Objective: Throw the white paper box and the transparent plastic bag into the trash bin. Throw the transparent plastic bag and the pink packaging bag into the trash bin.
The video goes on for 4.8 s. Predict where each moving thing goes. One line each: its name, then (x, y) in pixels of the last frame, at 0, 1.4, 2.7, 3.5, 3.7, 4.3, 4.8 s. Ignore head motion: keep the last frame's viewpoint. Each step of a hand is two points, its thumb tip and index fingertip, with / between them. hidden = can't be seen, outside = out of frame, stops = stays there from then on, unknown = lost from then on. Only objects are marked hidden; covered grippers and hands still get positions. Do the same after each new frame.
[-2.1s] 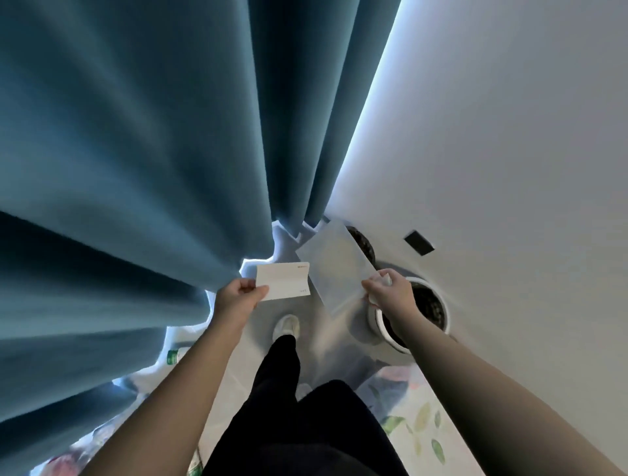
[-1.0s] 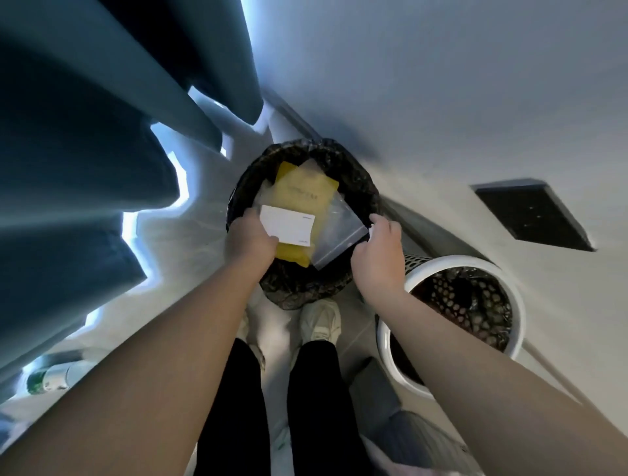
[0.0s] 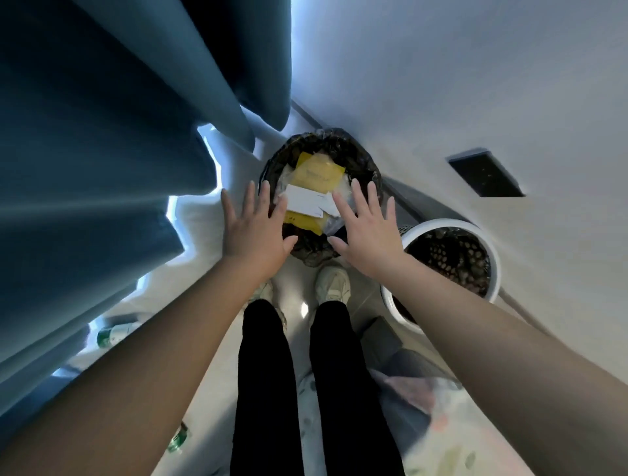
pink packaging bag: (28, 459) (28, 459) (28, 459) (28, 463) (24, 469) outside outside
left hand: (298, 229)/(284, 186) outside outside outside outside outside outside

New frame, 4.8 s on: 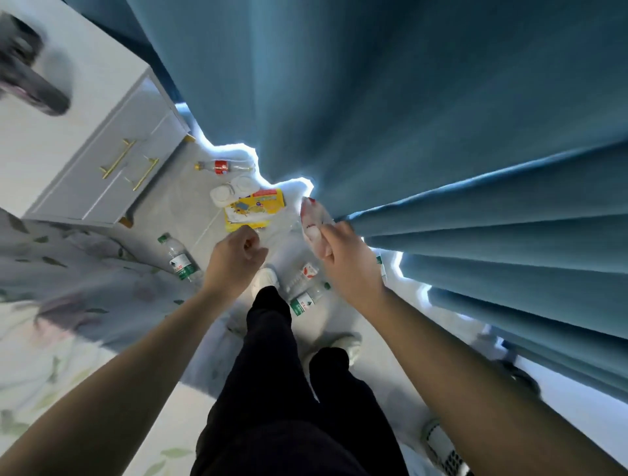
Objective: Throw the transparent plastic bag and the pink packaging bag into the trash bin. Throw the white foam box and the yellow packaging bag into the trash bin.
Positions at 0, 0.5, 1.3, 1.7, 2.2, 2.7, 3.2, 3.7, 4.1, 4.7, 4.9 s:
small transparent plastic bag: (280, 238) (437, 344) outside outside (623, 442) (517, 393) (502, 379) (499, 380) (499, 380) hidden hidden
pink packaging bag: (315, 226) (487, 349) outside outside outside (520, 408) (497, 397) stops
left hand: (259, 252)/(253, 250) (406, 358)/(403, 365) outside outside (602, 433)/(615, 428) (513, 391)/(510, 385) (488, 384)/(495, 380) (523, 408)/(535, 401) outside outside outside/(581, 454)
right hand: (329, 248)/(322, 244) (483, 378)/(490, 374) outside outside outside (505, 418)/(516, 409) (482, 395)/(493, 391) (512, 415)/(525, 412) outside outside outside

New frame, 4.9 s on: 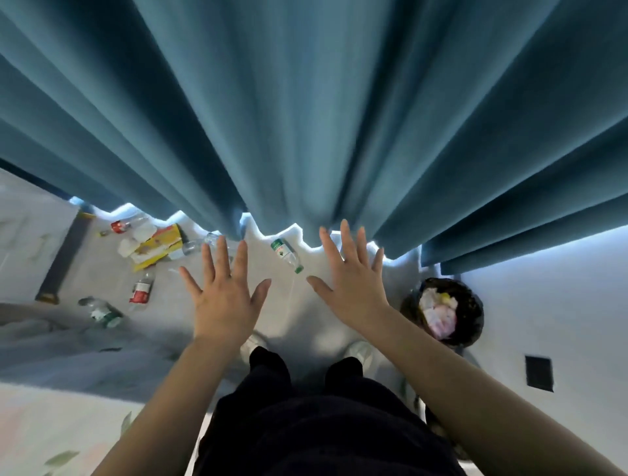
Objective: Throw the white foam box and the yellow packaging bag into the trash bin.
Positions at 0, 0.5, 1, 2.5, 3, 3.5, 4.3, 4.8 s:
white foam clamshell box: (136, 239) (136, 239) (136, 239) (136, 239) (137, 239) (126, 247) (58, 240) (11, 149)
yellow packaging bag: (157, 247) (157, 247) (157, 247) (157, 247) (156, 249) (156, 239) (109, 219) (78, 150)
left hand: (266, 277)/(240, 241) (128, 269)/(100, 239) (64, 249)/(29, 237) (129, 255)/(118, 240) (134, 253)/(128, 238) (125, 262)/(116, 251) (71, 260)/(50, 254) (18, 190)/outside
right hand: (310, 274)/(326, 226) (168, 256)/(179, 207) (134, 223)/(132, 183) (158, 260)/(147, 245) (157, 263)/(148, 247) (161, 249)/(155, 247) (121, 218)/(111, 212) (68, 139)/(74, 139)

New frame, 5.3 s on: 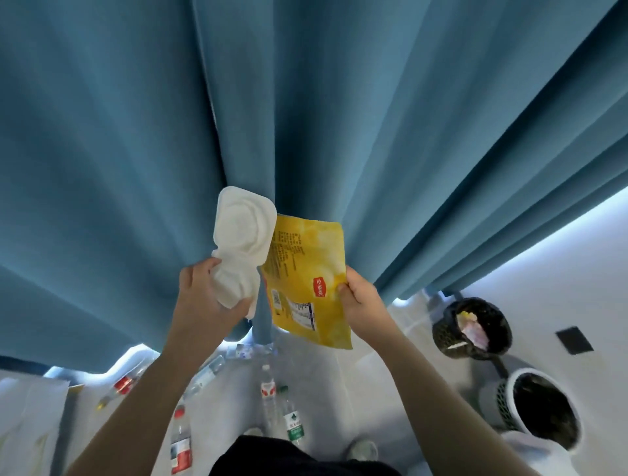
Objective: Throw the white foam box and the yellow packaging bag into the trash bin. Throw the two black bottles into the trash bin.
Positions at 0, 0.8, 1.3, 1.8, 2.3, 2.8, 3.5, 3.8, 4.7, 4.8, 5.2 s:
white foam clamshell box: (241, 249) (495, 276) (564, 274) (556, 257) (499, 310) (476, 324) hidden hidden hidden hidden hidden
yellow packaging bag: (306, 281) (553, 298) outside outside (544, 309) (523, 314) (470, 315) (468, 318) (475, 313) stops
left hand: (253, 302)/(219, 259) (505, 325)/(474, 280) (555, 314)/(544, 272) (545, 279)/(539, 255) (493, 323)/(483, 307) (472, 336)/(467, 321) (456, 321)/(454, 315) (453, 321)/(456, 312) (516, 289)/(508, 272) (529, 284)/(518, 264) (522, 290)/(493, 268)
right hand: (342, 279)/(324, 270) (598, 317)/(579, 300) outside outside (553, 320)/(548, 313) (530, 330)/(528, 322) (472, 339)/(464, 317) (463, 339)/(461, 322) (537, 304)/(544, 291) (552, 302)/(559, 286) (560, 295)/(559, 267)

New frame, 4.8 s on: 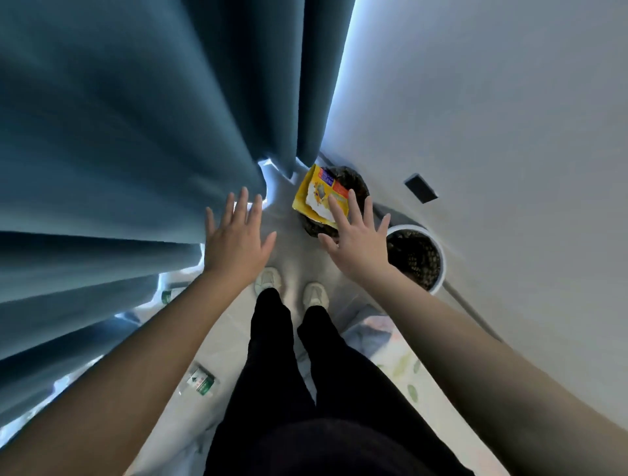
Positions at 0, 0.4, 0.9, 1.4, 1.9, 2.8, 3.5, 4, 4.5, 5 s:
left hand: (272, 231)/(254, 195) (171, 348)/(113, 329) outside outside outside outside outside outside outside outside
right hand: (320, 232)/(331, 193) (258, 297)/(247, 242) outside outside outside outside outside outside outside outside

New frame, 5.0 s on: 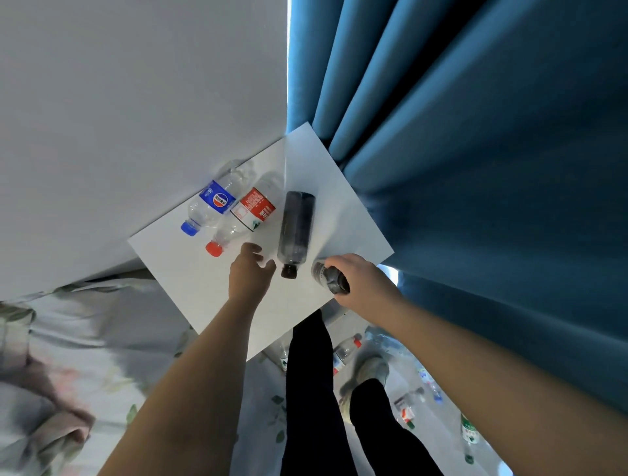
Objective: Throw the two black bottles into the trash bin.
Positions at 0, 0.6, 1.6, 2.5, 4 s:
black bottle: (331, 276) (343, 272) (572, 473) outside hidden
black bottle: (295, 231) (316, 230) outside outside outside
left hand: (274, 260)/(260, 249) (304, 267)/(298, 270) outside outside outside
right hand: (338, 294)/(326, 267) (350, 290)/(342, 263) outside outside outside

